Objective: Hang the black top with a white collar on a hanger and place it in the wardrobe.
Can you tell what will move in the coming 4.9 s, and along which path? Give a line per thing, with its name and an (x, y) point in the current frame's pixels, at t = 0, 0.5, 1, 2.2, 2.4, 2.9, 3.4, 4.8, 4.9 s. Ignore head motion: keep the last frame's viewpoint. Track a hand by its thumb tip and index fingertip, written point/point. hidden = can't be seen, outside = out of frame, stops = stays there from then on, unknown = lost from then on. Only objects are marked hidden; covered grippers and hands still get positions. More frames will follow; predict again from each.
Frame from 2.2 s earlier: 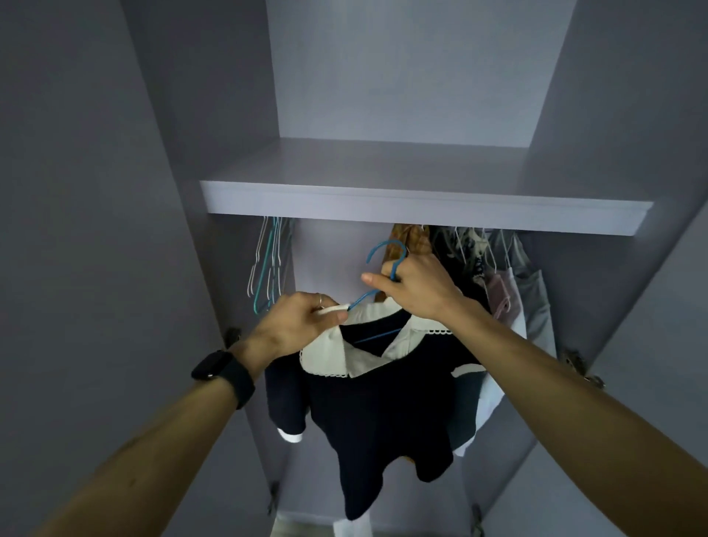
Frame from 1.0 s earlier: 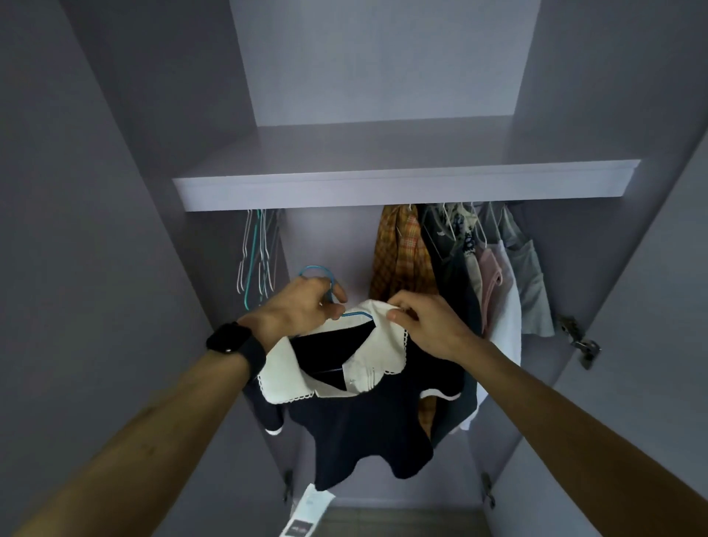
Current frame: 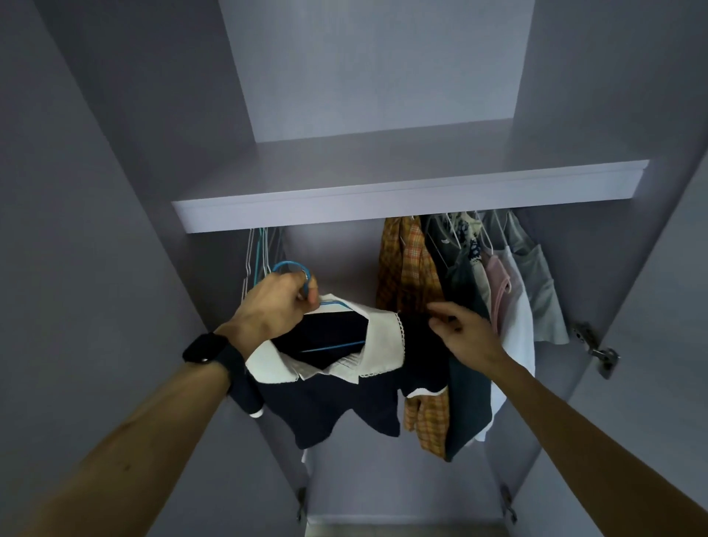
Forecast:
black top with white collar: (337, 371) (334, 381) (365, 380) (394, 364) (394, 343) (371, 315) (390, 302) (415, 274) (415, 274)
blue hanger: (310, 302) (328, 301) (339, 314) (373, 268) (377, 258) (380, 237) (407, 217) hidden hidden
left hand: (314, 302)/(309, 304) (328, 298)/(327, 303) (337, 311)/(333, 314) (315, 218)/(294, 174) (324, 209)/(298, 172) (328, 211)/(301, 177) (325, 212)/(297, 180) (410, 360)/(400, 316) (431, 397)/(421, 356)
right hand: (430, 321)/(425, 309) (373, 310)/(376, 311) (417, 356)/(388, 344) (391, 315)/(396, 317) (391, 299)/(392, 302) (384, 265)/(386, 273) (410, 245)/(425, 236) (477, 361)/(473, 348) (497, 414)/(492, 391)

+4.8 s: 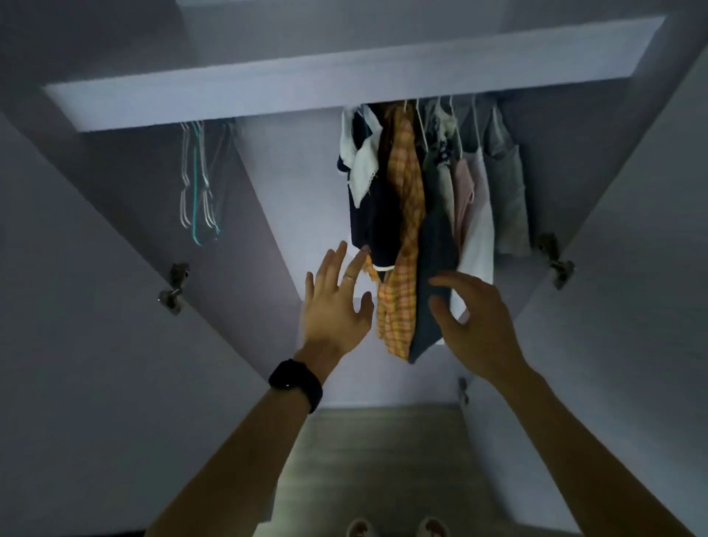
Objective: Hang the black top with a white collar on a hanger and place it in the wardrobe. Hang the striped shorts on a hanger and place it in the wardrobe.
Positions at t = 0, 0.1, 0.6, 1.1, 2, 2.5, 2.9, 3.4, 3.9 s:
blue striped shorts: hidden hidden outside outside outside outside outside outside (472, 449)
left hand: (368, 293)/(359, 247) (388, 329)/(381, 289) (462, 408)/(477, 376) outside outside outside unknown
right hand: (433, 297)/(431, 284) (449, 348)/(449, 326) (523, 469)/(534, 454) outside outside outside unknown

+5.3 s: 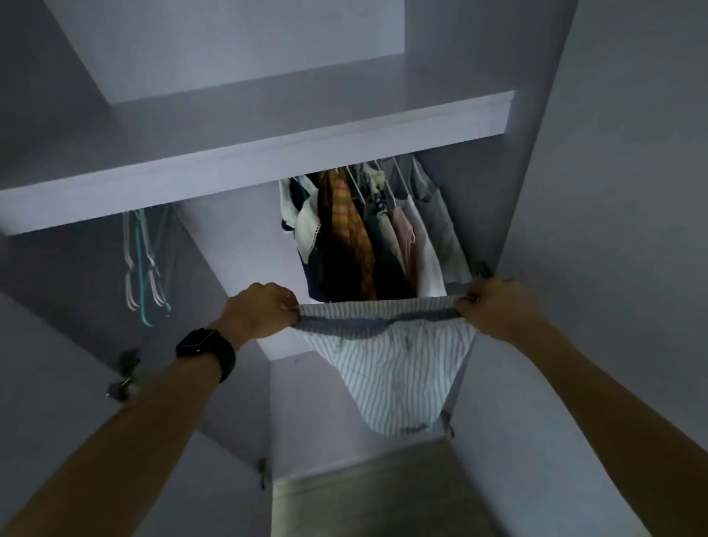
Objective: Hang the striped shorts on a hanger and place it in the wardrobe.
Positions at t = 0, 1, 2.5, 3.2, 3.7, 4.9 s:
blue striped shorts: (387, 357) (244, 380) (88, 467) (92, 493) (181, 523) (273, 492)
white hanger: hidden hidden (136, 247) (160, 250) (208, 368) (285, 287)
left hand: (297, 317)/(299, 317) (120, 364)/(122, 359) (36, 376)/(15, 324) (6, 419)/outside (167, 437)/(169, 378) (192, 416)/(191, 402)
right hand: (459, 296)/(471, 312) (324, 302)/(322, 310) (130, 282)/(161, 286) (179, 267)/(190, 284) (286, 375)/(323, 399) (324, 299)/(345, 310)

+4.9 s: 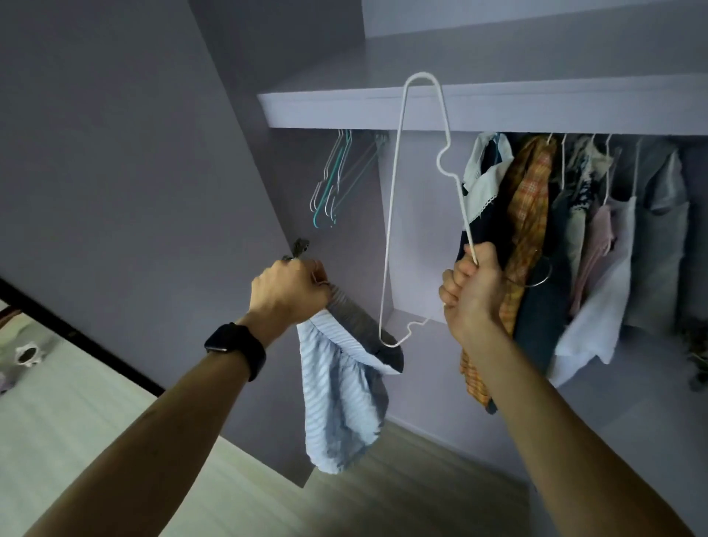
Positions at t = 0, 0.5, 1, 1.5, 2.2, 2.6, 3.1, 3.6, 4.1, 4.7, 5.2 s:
blue striped shorts: (345, 376) (345, 335) (369, 288) (362, 315) (319, 338) (326, 337) (335, 284) (345, 308) (354, 335) (390, 321) (395, 254)
white hanger: (431, 227) (382, 260) (362, 237) (334, 240) (299, 275) (301, 270) (302, 261) (332, 262) (360, 267) (381, 245) (401, 187)
left hand: (320, 288)/(324, 281) (253, 231)/(253, 230) (301, 238)/(292, 247) (322, 234)/(319, 244) (300, 251)/(297, 267) (306, 247)/(319, 241) (291, 230)/(300, 226) (325, 259)/(335, 254) (354, 251)/(364, 246) (342, 210)/(347, 174) (353, 117)/(337, 68)
right hand: (462, 255)/(477, 274) (403, 248)/(422, 264) (355, 217)/(387, 223) (413, 232)/(413, 238) (447, 284)/(442, 281) (347, 306)/(362, 330) (325, 343)/(344, 352) (402, 284)/(407, 260) (410, 293)/(421, 302) (419, 277)/(421, 290) (425, 213)/(426, 225)

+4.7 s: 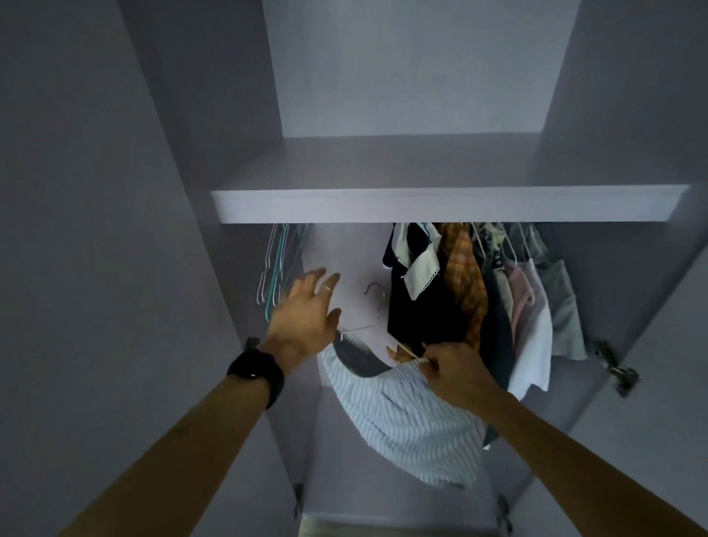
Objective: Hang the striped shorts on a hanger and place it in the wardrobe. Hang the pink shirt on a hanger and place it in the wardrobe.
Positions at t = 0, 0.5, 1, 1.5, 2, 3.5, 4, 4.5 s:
blue striped shorts: (409, 412) (375, 337) (389, 301) (382, 298) (404, 278) stops
white hanger: (382, 334) (370, 272) (395, 229) (383, 228) (393, 235) stops
left hand: (338, 306)/(334, 270) (336, 218)/(320, 178) (333, 221)/(321, 188) (327, 217)/(312, 183) (336, 242)/(319, 198) outside unknown
right hand: (424, 359)/(430, 371) (395, 294)/(402, 305) (410, 252)/(417, 263) (376, 261)/(388, 252) (402, 286)/(409, 276) unknown

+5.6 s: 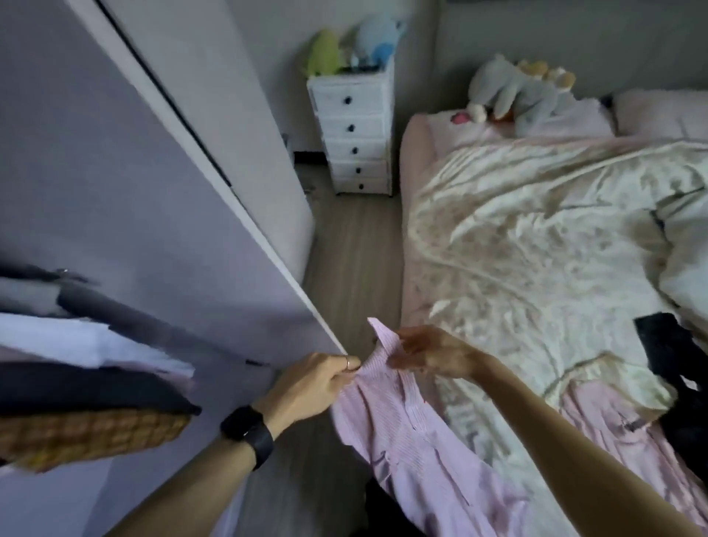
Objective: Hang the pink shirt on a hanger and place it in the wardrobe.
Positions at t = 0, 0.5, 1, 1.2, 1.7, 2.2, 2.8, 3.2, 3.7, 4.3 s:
pink shirt: (420, 448) (263, 463) outside outside (25, 431) (59, 482) outside outside outside outside
left hand: (355, 372)/(347, 384) (125, 381)/(126, 368) outside/(5, 536) outside outside outside unknown
right hand: (390, 365)/(381, 354) (90, 407)/(150, 386) outside outside outside outside outside outside outside outside

